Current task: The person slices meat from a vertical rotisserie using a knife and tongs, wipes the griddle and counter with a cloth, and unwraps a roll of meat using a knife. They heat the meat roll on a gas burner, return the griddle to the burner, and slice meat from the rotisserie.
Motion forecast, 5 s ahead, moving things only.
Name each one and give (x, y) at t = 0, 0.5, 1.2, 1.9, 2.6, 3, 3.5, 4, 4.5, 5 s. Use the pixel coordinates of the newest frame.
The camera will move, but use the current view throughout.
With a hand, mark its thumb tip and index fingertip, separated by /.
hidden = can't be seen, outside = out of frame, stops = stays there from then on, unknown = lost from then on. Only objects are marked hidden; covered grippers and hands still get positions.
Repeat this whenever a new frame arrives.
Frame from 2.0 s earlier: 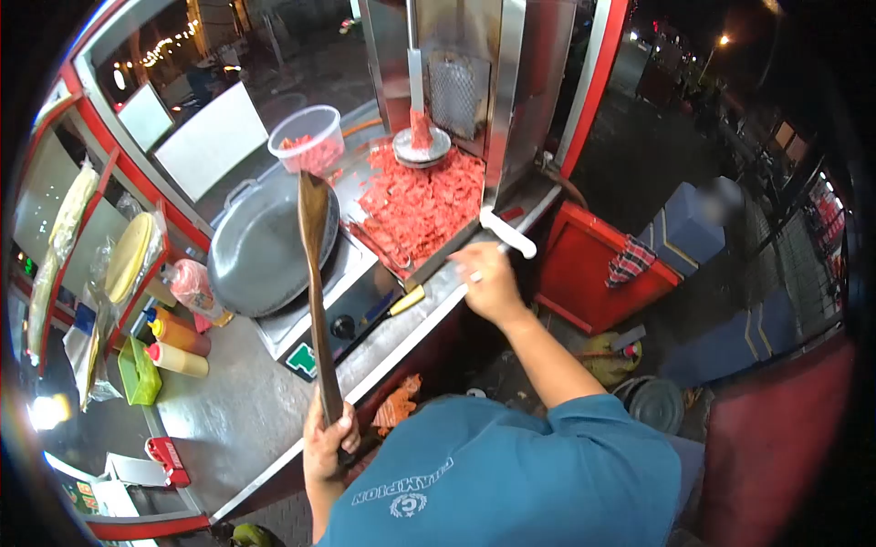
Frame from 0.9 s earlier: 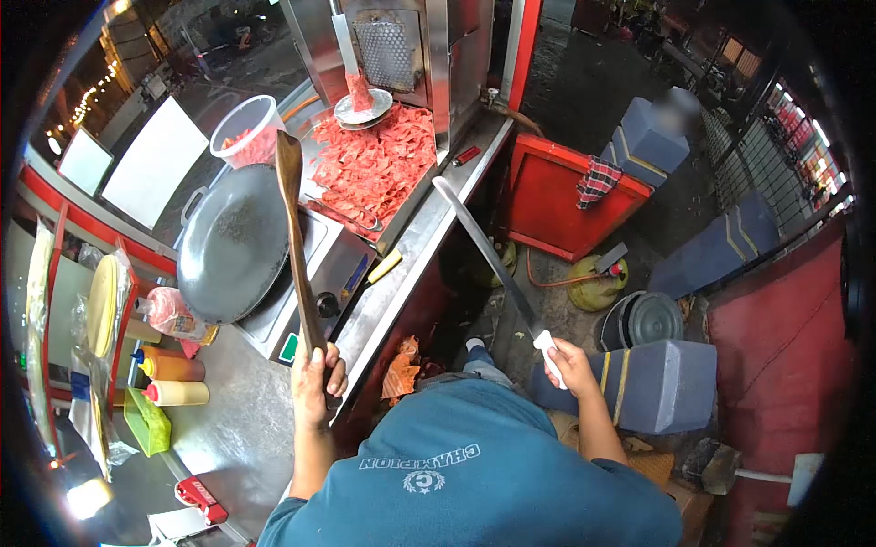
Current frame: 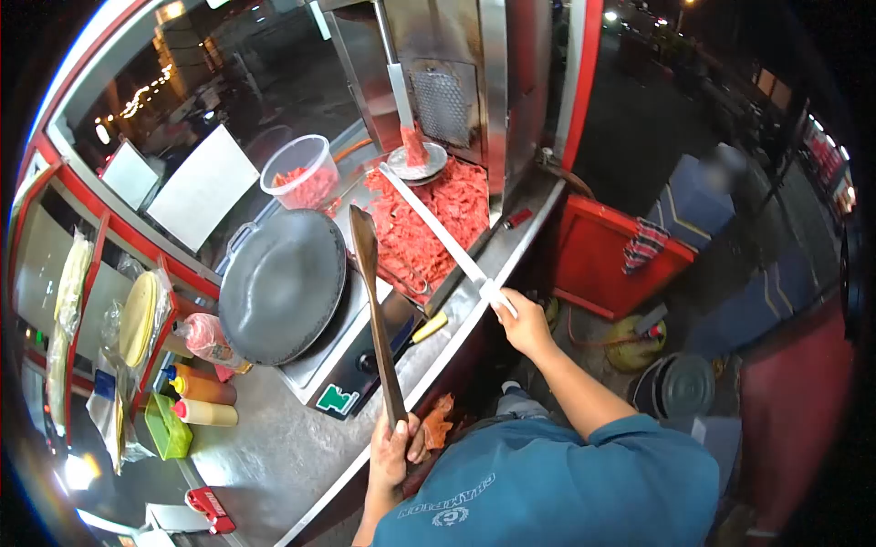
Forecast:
long wooden spatula: (378, 325) (423, 253) (426, 240) (429, 229) (431, 229) (434, 247) (432, 237) (427, 225) (436, 249) (432, 238)
long knife with white handle: (446, 238) (438, 194) (435, 149) (470, 194) (455, 177) (446, 157) (450, 172) (477, 194) (470, 182) (479, 198)
left hand: (403, 423)/(401, 393) (473, 324)/(440, 308) (475, 304)/(439, 283) (487, 292)/(442, 270) (483, 272)/(437, 254) (495, 324)/(454, 296) (492, 306)/(447, 284) (483, 275)/(437, 256) (492, 312)/(451, 288) (494, 304)/(449, 281)
right hand: (495, 304)/(497, 295) (514, 266)/(507, 246) (502, 232)/(491, 205) (530, 272)/(522, 246) (528, 242)/(511, 215) (509, 230)/(497, 203) (525, 243)/(512, 218) (557, 261)/(540, 233) (539, 258)/(530, 234) (548, 278)/(539, 255)

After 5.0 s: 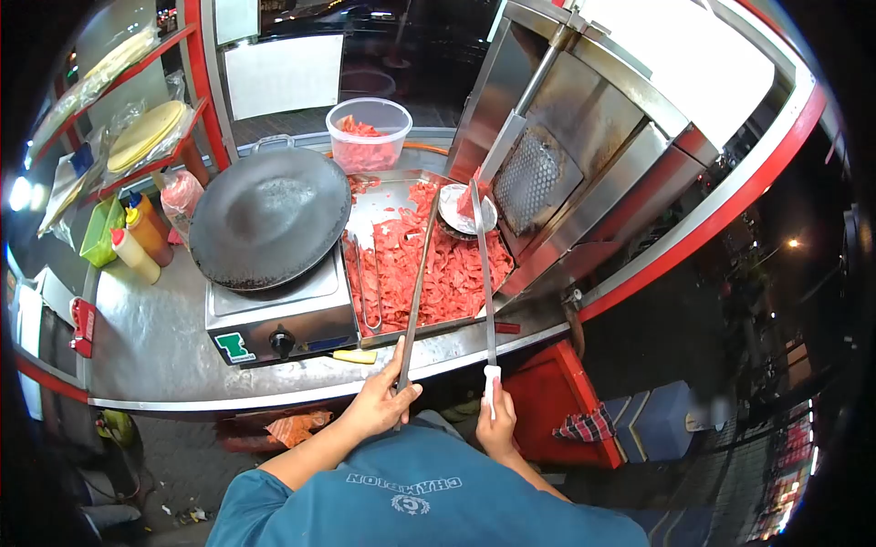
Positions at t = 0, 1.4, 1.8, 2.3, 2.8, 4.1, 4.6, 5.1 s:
long wooden spatula: (418, 294) (412, 302) (444, 288) (403, 280) (443, 288) (411, 294) (415, 290) (416, 286)
long knife with white handle: (487, 290) (485, 260) (481, 265) (484, 251) (481, 255) (480, 247) (482, 284) (482, 299)
left hand: (419, 391)/(400, 339) (401, 409)/(388, 358) (436, 393)/(423, 336) (397, 386)/(384, 339) (437, 382)/(426, 332) (405, 392)/(390, 342) (409, 389)/(394, 337) (418, 376)/(403, 325)
right hand: (485, 400)/(494, 377) (486, 369)/(496, 346) (474, 377)/(485, 353) (479, 362)/(488, 337) (473, 370)/(484, 345) (480, 353)/(490, 328) (478, 387)/(488, 365) (494, 412)/(502, 381)

